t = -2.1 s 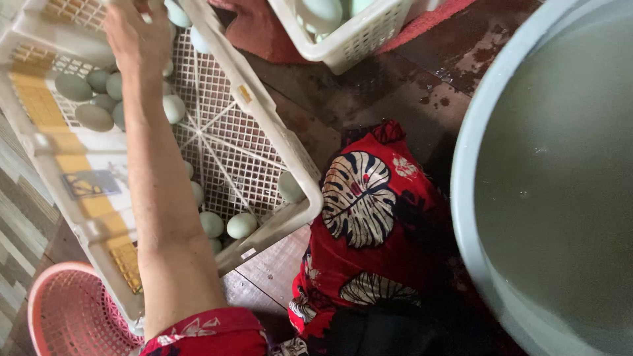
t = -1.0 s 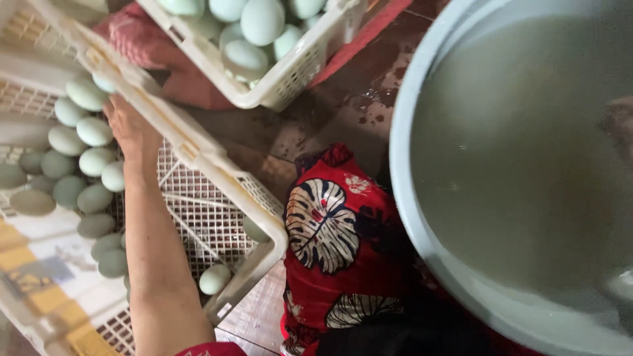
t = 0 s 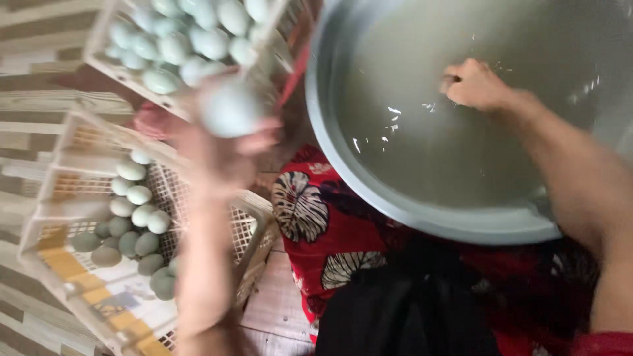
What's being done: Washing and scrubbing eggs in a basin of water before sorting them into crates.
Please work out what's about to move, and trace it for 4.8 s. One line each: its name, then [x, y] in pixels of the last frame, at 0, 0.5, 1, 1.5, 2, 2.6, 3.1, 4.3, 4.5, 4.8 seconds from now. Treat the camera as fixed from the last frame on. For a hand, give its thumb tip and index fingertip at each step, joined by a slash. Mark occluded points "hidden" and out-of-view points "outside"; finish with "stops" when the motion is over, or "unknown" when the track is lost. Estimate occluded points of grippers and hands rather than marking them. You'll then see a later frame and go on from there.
pale blue duck egg: [231, 109] [407, 82] [410, 80] [395, 77] [401, 92] [406, 80] [398, 99] [407, 90] [406, 90] [404, 85]
steel wool scrubber: [453, 79] [444, 80] [433, 81] [417, 83] [432, 77] [446, 72] hidden [416, 76] [415, 74] [419, 64]
left hand: [210, 87]/[245, 72] [383, 60]/[408, 63] [384, 46]/[424, 53] [387, 58]/[409, 63] [388, 61]/[412, 69] [381, 50]/[411, 68] [385, 63]/[411, 69] [392, 67]/[410, 77] stops
right hand: [450, 82]/[443, 81] [420, 48]/[414, 48] [445, 61]/[450, 46] [397, 68]/[397, 52] [400, 67]/[395, 60] [437, 59]/[433, 61] [405, 74]/[402, 57] [408, 59]/[405, 51] [409, 61]/[405, 55] [409, 63]/[406, 47]

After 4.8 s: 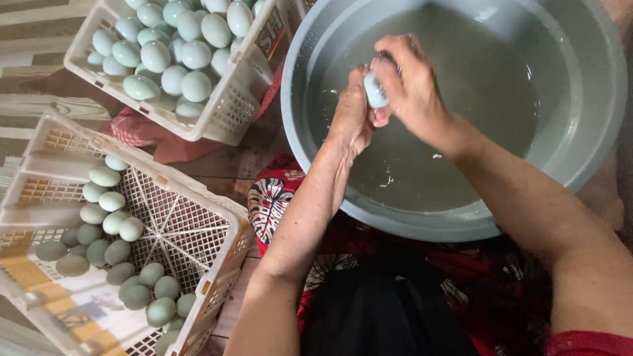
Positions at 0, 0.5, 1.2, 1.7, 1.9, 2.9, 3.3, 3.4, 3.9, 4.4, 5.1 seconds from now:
pale blue duck egg: [376, 89] [375, 86] [386, 99] [380, 106] [381, 107] [376, 103] [374, 91] [374, 95] [379, 106] [370, 94] [372, 100]
steel wool scrubber: [388, 69] [410, 77] [406, 71] [382, 84] [388, 80] hidden hidden hidden hidden hidden [382, 87]
left hand: [363, 69]/[380, 83] [362, 65]/[375, 69] [365, 71]/[384, 78] [367, 72]/[390, 84] [361, 71]/[387, 84] [359, 70]/[380, 75] [350, 61]/[387, 77] [350, 62]/[380, 79] [365, 73]/[386, 86] [346, 60]/[374, 76] [355, 75]/[376, 81]
right hand: [378, 68]/[375, 54] [407, 67]/[404, 64] [406, 75]/[404, 71] [380, 68]/[373, 69] [377, 76]/[375, 66] [375, 79]/[377, 61] [429, 107]/[431, 102] [424, 106]/[429, 108] [382, 78]/[381, 64] [418, 93]/[419, 98] [376, 67]/[372, 61]

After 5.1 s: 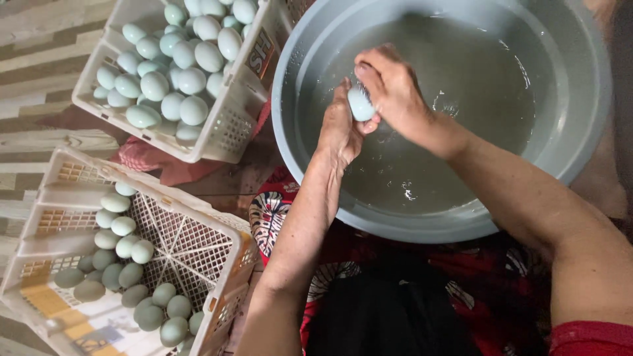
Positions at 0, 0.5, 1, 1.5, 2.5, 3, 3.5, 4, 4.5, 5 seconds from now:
pale blue duck egg: [361, 102] [362, 96] [358, 103] [361, 93] [356, 97] [365, 91] [362, 94] [365, 92] stops
steel wool scrubber: [367, 89] [366, 90] [365, 92] [408, 94] [414, 90] [417, 88] [419, 82] [420, 77] [417, 80] [417, 88]
left hand: [342, 79]/[364, 83] [340, 68]/[367, 71] [338, 73]/[364, 83] [337, 64]/[364, 78] [340, 71]/[368, 85] [345, 67]/[369, 81] [340, 68]/[367, 78] [341, 63]/[371, 74] [347, 62]/[373, 73] [352, 61]/[377, 74]
right hand: [359, 71]/[355, 64] [407, 96]/[406, 90] [361, 78]/[356, 76] [402, 81]/[405, 91] [361, 76]/[356, 70] [407, 75]/[408, 82] [398, 77]/[400, 82] [417, 68]/[422, 68] [412, 74]/[417, 71] [411, 80]/[417, 79]

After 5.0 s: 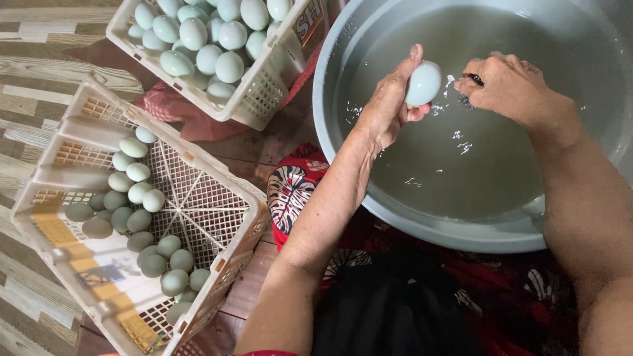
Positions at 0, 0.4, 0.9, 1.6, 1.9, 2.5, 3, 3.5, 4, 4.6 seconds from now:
pale blue duck egg: [422, 84] [426, 84] [425, 84] [371, 42] [315, 38] [227, 32] [244, 38] [251, 36] [254, 40] [255, 46]
steel wool scrubber: [469, 92] [468, 95] [465, 99] [464, 103] [459, 113] [443, 121] [434, 124] [434, 136] [431, 139] [432, 143]
left hand: [415, 50]/[433, 70] [419, 50]/[437, 64] [422, 52]/[436, 68] [371, 46]/[389, 29] [268, 29]/[257, 14] [243, 35]/[225, 35] [251, 50]/[231, 37] [256, 44]/[241, 41] [258, 44]/[247, 43] [249, 38]/[242, 39]
right hand: [464, 83]/[469, 83] [465, 87]/[468, 87] [460, 92]/[467, 98] [456, 98]/[466, 100] [450, 103]/[460, 104] [435, 111]/[445, 108] [427, 114]/[439, 121] [426, 127]/[438, 132] [425, 131]/[437, 134] [426, 135]/[438, 136]

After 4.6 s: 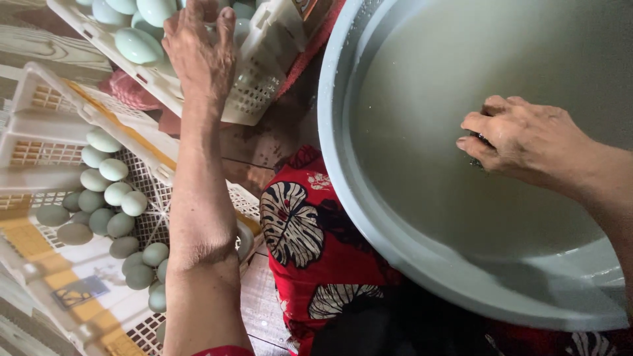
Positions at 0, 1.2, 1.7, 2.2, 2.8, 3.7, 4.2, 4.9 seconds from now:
pale blue duck egg: [238, 31] hidden hidden hidden [269, 70] stops
pale green duck egg: [139, 277] [139, 277] [131, 253] [132, 257] [134, 271] [503, 63] [523, 96] [525, 88]
steel wool scrubber: [476, 153] hidden hidden [513, 116] [525, 120] outside [534, 62] [554, 62]
left hand: [229, 8]/[218, 8] [118, 241]/[109, 239] [135, 235]/[118, 234] [146, 255]/[129, 257] [119, 265]/[133, 203] [460, 25]/[491, 29] [507, 43]/[523, 52] [482, 41]/[515, 55]

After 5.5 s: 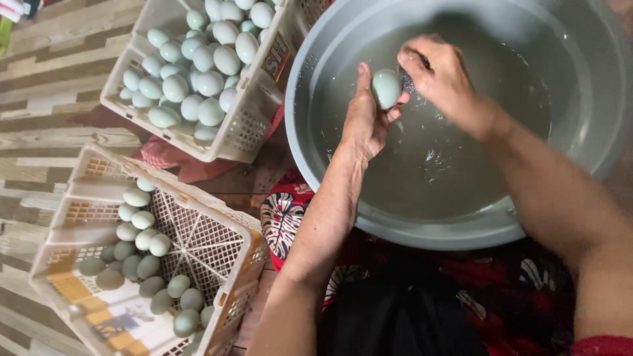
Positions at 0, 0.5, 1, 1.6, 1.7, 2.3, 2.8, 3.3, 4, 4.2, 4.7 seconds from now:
pale green duck egg: [387, 88] [386, 91] [382, 100] [383, 101] [392, 97] [380, 97] [378, 91] [392, 102] [391, 100] [389, 95] [381, 101]
steel wool scrubber: [410, 74] [415, 73] [388, 75] [393, 78] [392, 69] [393, 77] [391, 79] [389, 80] [391, 77] [407, 68] [390, 86]
left hand: [359, 65]/[389, 76] [363, 67]/[392, 72] [366, 71]/[390, 77] [365, 69]/[389, 74] [369, 70]/[391, 78] [363, 63]/[388, 79] [351, 61]/[383, 74] [371, 71]/[397, 84] [374, 71]/[396, 77] [374, 65]/[390, 78] [358, 65]/[386, 77]
right hand: [406, 63]/[406, 61] [411, 77]/[417, 74] [376, 72]/[376, 58] [382, 69]/[380, 58] [389, 61]/[384, 61] [383, 66]/[383, 56] [419, 94]/[422, 90] [387, 65]/[382, 66] [384, 70]/[383, 66] [406, 66]/[409, 65] [387, 73]/[384, 62]

